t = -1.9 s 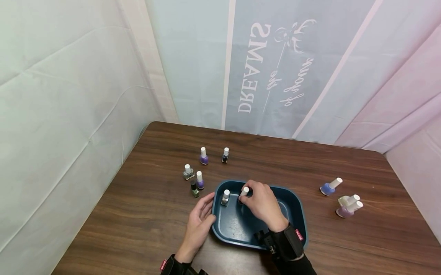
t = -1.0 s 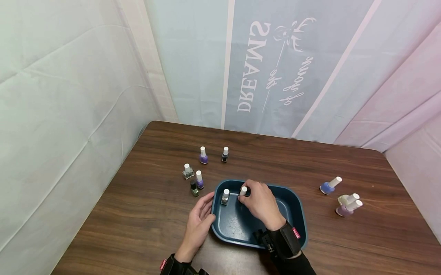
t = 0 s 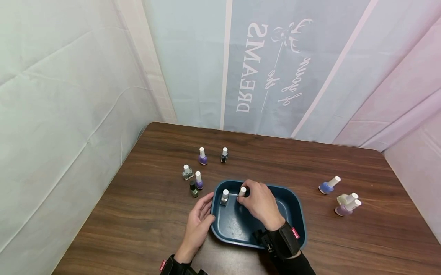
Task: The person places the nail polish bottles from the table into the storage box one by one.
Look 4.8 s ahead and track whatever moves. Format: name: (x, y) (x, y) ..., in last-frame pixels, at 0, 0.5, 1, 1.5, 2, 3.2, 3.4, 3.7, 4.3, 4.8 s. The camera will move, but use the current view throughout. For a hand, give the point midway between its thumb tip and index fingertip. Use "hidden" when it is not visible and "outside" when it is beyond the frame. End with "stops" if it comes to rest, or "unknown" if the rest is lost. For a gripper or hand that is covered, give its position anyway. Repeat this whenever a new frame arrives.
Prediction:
right hand: (243, 197) (245, 196) (251, 195) (259, 194) (281, 184) (353, 190) (363, 194) (371, 199) (368, 206) (362, 208)

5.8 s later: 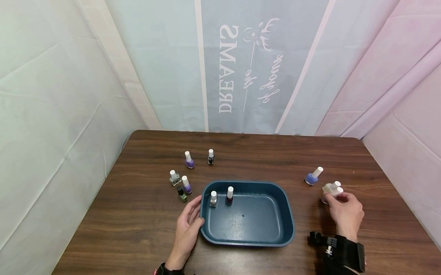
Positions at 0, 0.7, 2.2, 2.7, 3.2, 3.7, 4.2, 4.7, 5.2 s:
pink-lilac nail polish bottle with white cap: (331, 196) (331, 197) (331, 194) (331, 191) (328, 189) (326, 185) (319, 184) (311, 183) (301, 182)
right hand: (341, 196) (341, 196) (341, 194) (339, 190) (336, 187) (332, 185) (324, 183) (316, 181) (304, 181)

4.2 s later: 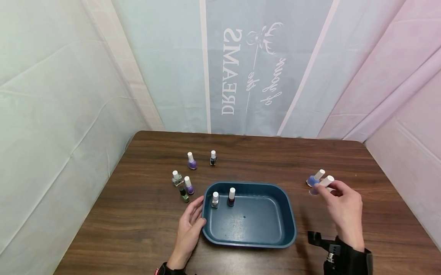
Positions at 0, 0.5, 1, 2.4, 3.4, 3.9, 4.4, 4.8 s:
pink-lilac nail polish bottle with white cap: (320, 186) (313, 185) (302, 184) (272, 185) (259, 189) (255, 190) (250, 193) (248, 195)
right hand: (326, 185) (317, 183) (305, 183) (276, 185) (261, 190) (257, 193) (253, 197) (252, 198)

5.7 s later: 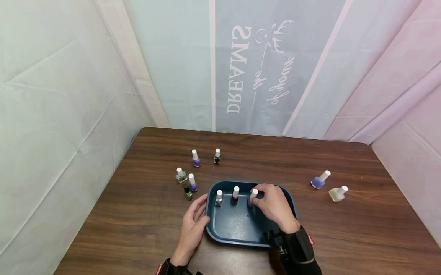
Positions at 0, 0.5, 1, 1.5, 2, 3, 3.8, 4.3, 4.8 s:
right hand: (255, 201) (253, 200) (253, 199) (252, 199) (254, 199) (268, 192) (286, 186) (307, 185) (324, 185)

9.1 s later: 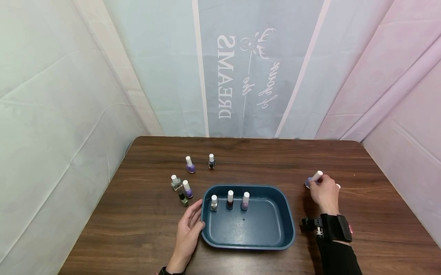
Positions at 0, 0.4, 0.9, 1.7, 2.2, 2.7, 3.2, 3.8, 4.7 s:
blue nail polish bottle with white cap: (314, 180) (313, 179) (313, 179) (311, 178) (309, 177) (308, 176) (304, 176) (298, 177) (288, 179)
right hand: (320, 183) (320, 182) (320, 181) (316, 180) (314, 178) (313, 176) (309, 177) (302, 178) (293, 180)

